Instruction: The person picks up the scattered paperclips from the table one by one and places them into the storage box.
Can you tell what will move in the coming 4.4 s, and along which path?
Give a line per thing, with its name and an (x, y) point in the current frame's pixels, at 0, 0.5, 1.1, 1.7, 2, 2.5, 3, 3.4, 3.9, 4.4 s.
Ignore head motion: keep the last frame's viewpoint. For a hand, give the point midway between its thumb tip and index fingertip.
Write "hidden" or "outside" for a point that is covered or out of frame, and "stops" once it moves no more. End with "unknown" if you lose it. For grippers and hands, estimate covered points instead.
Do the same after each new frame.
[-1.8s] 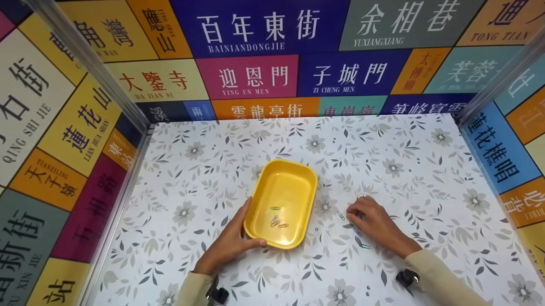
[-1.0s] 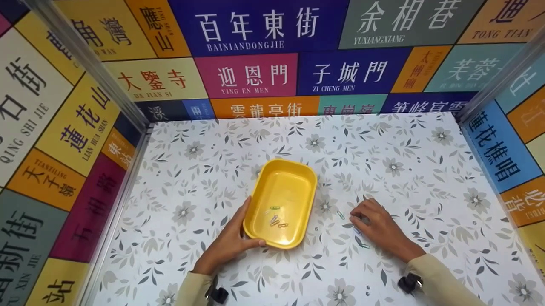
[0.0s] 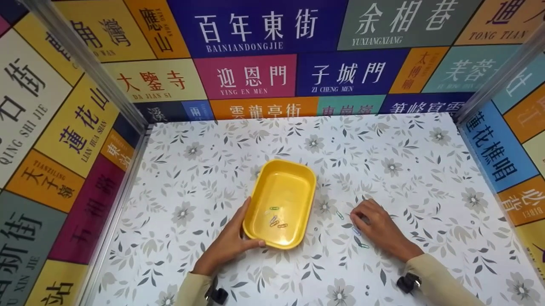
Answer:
white paperclip: hidden hidden (342, 211) (329, 211) (323, 209) (316, 208) (313, 207) (313, 208) (313, 202) hidden
right hand: (356, 213) (355, 211) (350, 209) (337, 210) (332, 207) (326, 207) (322, 204) (321, 203) (321, 198) (311, 195)

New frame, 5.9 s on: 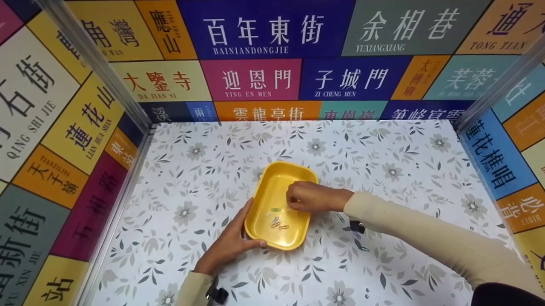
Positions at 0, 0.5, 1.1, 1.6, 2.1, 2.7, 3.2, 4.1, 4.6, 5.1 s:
right hand: (295, 203) (298, 200) (308, 204) (316, 209) (328, 214) (338, 218) (345, 220) stops

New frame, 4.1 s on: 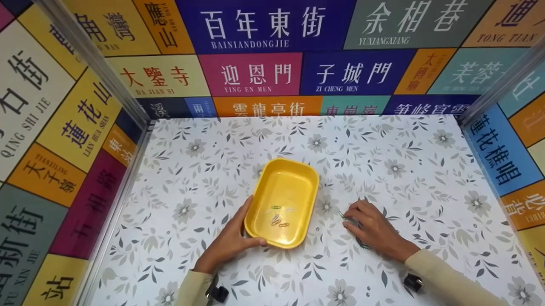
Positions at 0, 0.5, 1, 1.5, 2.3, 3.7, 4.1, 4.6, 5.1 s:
green paperclip: (343, 215) (343, 215) (340, 215) (343, 214) (335, 212) (307, 207) (302, 206) (297, 207) (293, 205)
right hand: (349, 217) (349, 216) (349, 215) (350, 212) (343, 209) (317, 203) (312, 202) (308, 202) (304, 200)

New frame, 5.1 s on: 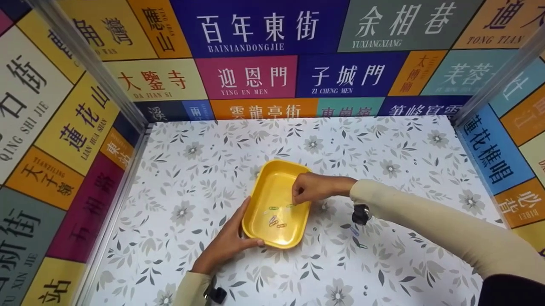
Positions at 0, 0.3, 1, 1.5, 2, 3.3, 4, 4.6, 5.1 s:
green paperclip: (290, 206) (288, 206) (282, 209) (275, 210) stops
right hand: (301, 200) (298, 200) (290, 202) (286, 201) (287, 197) (316, 203) (337, 209) (354, 211) (358, 217)

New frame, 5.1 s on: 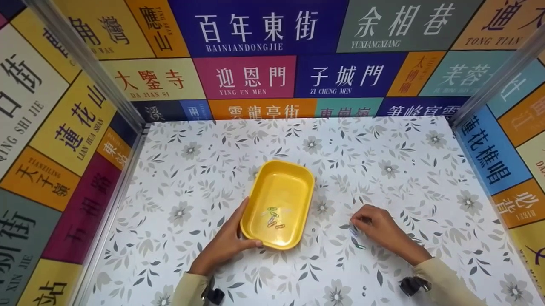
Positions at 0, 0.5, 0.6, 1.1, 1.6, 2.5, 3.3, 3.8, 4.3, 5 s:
blue paperclip: (355, 226) (355, 226) (355, 226) (356, 224) (356, 224) (357, 221) (351, 215) (348, 213) (342, 212) (336, 212)
right hand: (356, 218) (360, 221) (360, 222) (362, 222) (364, 222) (366, 220) (360, 213) (356, 211) (351, 210) (346, 212)

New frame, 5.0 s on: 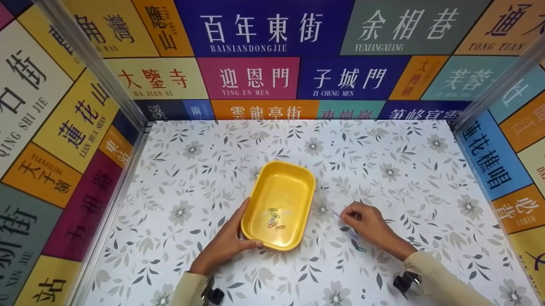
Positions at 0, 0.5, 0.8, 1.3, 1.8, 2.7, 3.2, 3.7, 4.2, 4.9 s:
blue paperclip: (337, 214) (333, 214) (330, 213) (327, 213) (323, 212) (316, 211) (309, 210) (304, 210) (299, 209) (290, 212)
right hand: (346, 214) (342, 213) (340, 212) (336, 211) (332, 210) (323, 209) (318, 209) (312, 207) (308, 206) (302, 209)

